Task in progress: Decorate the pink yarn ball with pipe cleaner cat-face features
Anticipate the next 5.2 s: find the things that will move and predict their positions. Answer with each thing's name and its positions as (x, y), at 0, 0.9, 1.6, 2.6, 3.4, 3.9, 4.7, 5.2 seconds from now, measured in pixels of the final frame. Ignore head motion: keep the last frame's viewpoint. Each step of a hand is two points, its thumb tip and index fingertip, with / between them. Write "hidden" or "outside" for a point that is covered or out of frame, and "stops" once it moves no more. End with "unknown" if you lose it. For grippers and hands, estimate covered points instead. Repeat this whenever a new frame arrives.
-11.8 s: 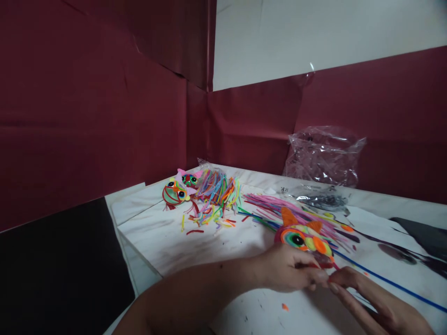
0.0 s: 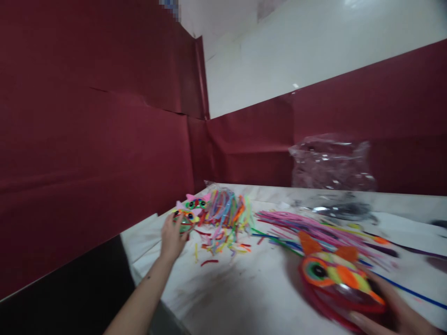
pink yarn cat head with orange ears: (339, 282) (327, 271) (319, 264) (320, 260) (316, 264) (328, 277) (267, 215) (262, 215)
left hand: (183, 232)/(182, 216) (328, 260)/(313, 247) (333, 288)/(298, 235) (319, 283)/(297, 232) (324, 282)/(305, 244) (349, 323)/(302, 244) (269, 214)/(256, 204) (264, 214)/(252, 204)
right hand: (342, 298)/(343, 266) (330, 297)/(340, 256) (338, 295)/(344, 259) (352, 290)/(343, 255) (345, 290)/(333, 258) (357, 306)/(342, 273) (400, 252)/(402, 258) (378, 263)/(386, 279)

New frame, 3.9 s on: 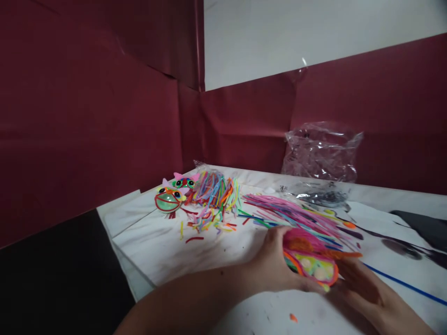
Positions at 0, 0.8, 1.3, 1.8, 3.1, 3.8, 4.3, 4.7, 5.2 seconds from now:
pink yarn cat head with orange ears: (311, 258) (261, 198) (256, 198) (313, 261) (315, 265) stops
left hand: (327, 297)/(292, 228) (265, 198)/(252, 186) (260, 197)/(248, 186) (327, 279)/(302, 232) (192, 198)/(192, 198) (200, 218)/(199, 211) (196, 206)/(196, 203) (199, 217)/(198, 214) (203, 219)/(205, 222)
right hand: (333, 283)/(323, 254) (388, 240)/(384, 244) (365, 249)/(366, 261) (326, 287)/(326, 244) (323, 280)/(322, 259) (325, 280)/(321, 263) (326, 282)/(325, 265) (326, 280)/(323, 264) (324, 284)/(319, 259)

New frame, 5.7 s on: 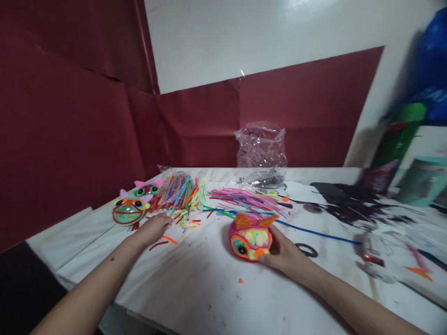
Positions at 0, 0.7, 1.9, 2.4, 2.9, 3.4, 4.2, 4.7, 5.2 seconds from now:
short pink pipe cleaner piece: hidden (186, 218) hidden (264, 217) (260, 216) (259, 230) (259, 236) stops
left hand: (171, 224)/(170, 230) (192, 217)/(193, 219) (258, 243)/(252, 208) (262, 250)/(256, 219) (260, 251)/(255, 220) (257, 233)/(248, 219) (260, 245)/(252, 225) (257, 243)/(254, 225) (257, 242)/(254, 224)
right hand: (257, 253)/(255, 229) (255, 254)/(254, 229) (269, 237)/(269, 246) (274, 228)/(273, 235) (272, 232)/(270, 239) (270, 232)/(265, 233) (269, 237)/(265, 239) (267, 236)/(261, 239) (268, 235)/(260, 238)

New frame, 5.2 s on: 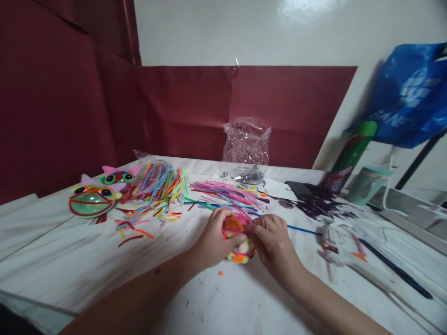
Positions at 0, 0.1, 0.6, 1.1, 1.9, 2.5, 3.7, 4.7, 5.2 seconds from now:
pink yarn cat head with orange ears: (238, 238) (238, 239) (238, 239) (238, 239) (238, 230) (224, 219) (234, 223) (240, 232) (232, 220)
short pink pipe cleaner piece: (239, 232) (239, 232) (239, 233) (238, 232) (240, 226) (266, 202) hidden hidden (254, 218)
left hand: (239, 236)/(237, 219) (239, 236)/(237, 218) (240, 237)/(237, 219) (240, 236)/(237, 219) (237, 225)/(231, 211) (225, 212)/(218, 204) (238, 241)/(231, 210) (245, 253)/(237, 216) (233, 233)/(226, 207)
right hand: (251, 230)/(243, 232) (252, 230)/(244, 232) (251, 233)/(245, 235) (250, 232)/(242, 233) (257, 226)/(249, 225) (273, 212)/(268, 210) (242, 237)/(241, 213) (253, 224)/(245, 216) (261, 229)/(261, 234)

